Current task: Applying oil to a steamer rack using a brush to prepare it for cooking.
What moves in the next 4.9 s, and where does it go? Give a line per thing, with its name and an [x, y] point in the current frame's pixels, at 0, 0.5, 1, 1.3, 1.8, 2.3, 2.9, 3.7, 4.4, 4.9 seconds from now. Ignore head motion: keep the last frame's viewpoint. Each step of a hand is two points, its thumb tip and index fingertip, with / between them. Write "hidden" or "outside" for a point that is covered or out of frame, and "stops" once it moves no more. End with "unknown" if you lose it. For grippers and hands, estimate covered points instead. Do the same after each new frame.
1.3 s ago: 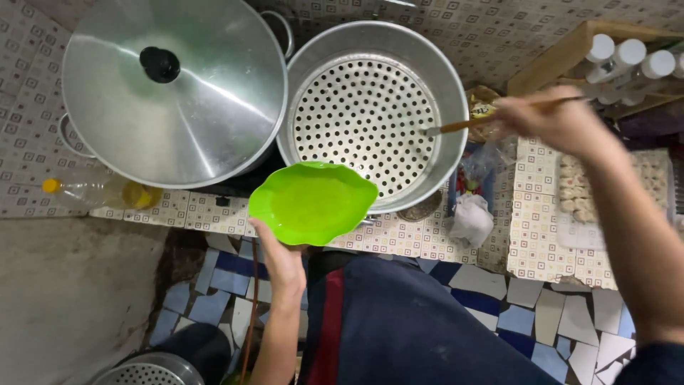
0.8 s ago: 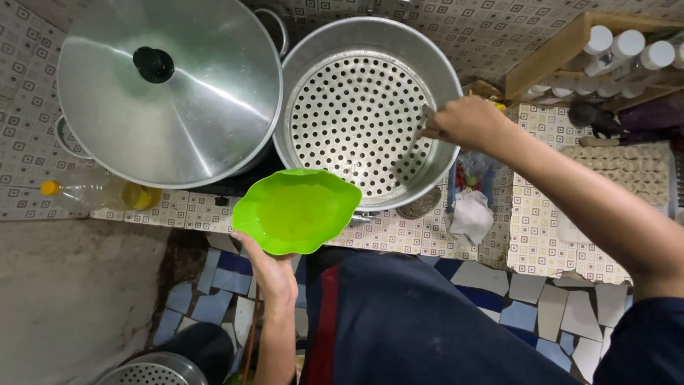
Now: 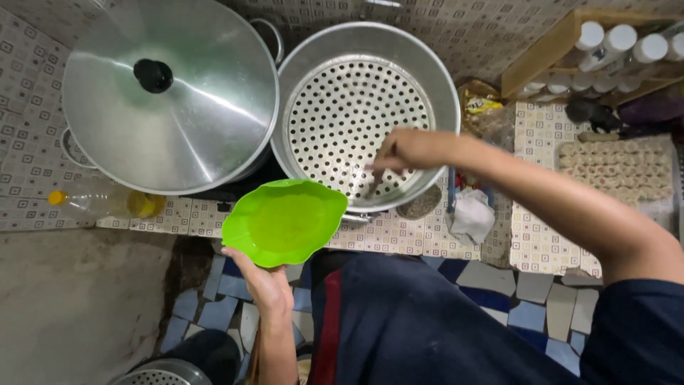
green scalloped plastic bowl: [283, 222] [289, 230] [315, 241] [325, 241] [338, 211] [303, 215] [274, 242] [267, 270] [332, 308] [379, 288]
wooden-handled brush: [381, 163] [398, 162] [398, 166] [447, 116] [453, 228] [409, 109] [445, 151] [370, 148] [373, 128] [444, 157]
left hand: [223, 258]/[239, 224] [232, 268]/[242, 232] [261, 280]/[270, 245] [266, 273]/[280, 239] [277, 240]/[286, 215] [235, 240]/[249, 218] [209, 272]/[229, 242] [207, 301]/[229, 270] [287, 347]/[289, 319] [342, 311]/[344, 292]
right hand: [371, 167]/[381, 180] [401, 160]/[395, 168] [409, 162]/[402, 168] [450, 123]/[444, 125] [471, 261]/[444, 238] [455, 95]/[433, 107] [446, 157]/[442, 162] [375, 146]/[371, 155] [376, 135]/[372, 141] [449, 162]/[440, 165]

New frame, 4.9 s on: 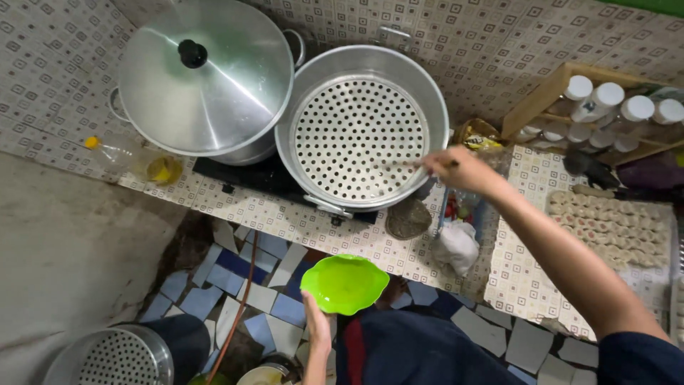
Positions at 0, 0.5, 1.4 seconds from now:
green scalloped plastic bowl: [344, 284] [372, 263] [394, 249]
wooden-handled brush: [419, 164] [426, 182] [443, 264]
left hand: [302, 294]/[311, 282] [339, 267]/[336, 262] [366, 244]/[363, 247]
right hand: [422, 168]/[416, 172] [418, 188]/[419, 189] [467, 262]/[452, 265]

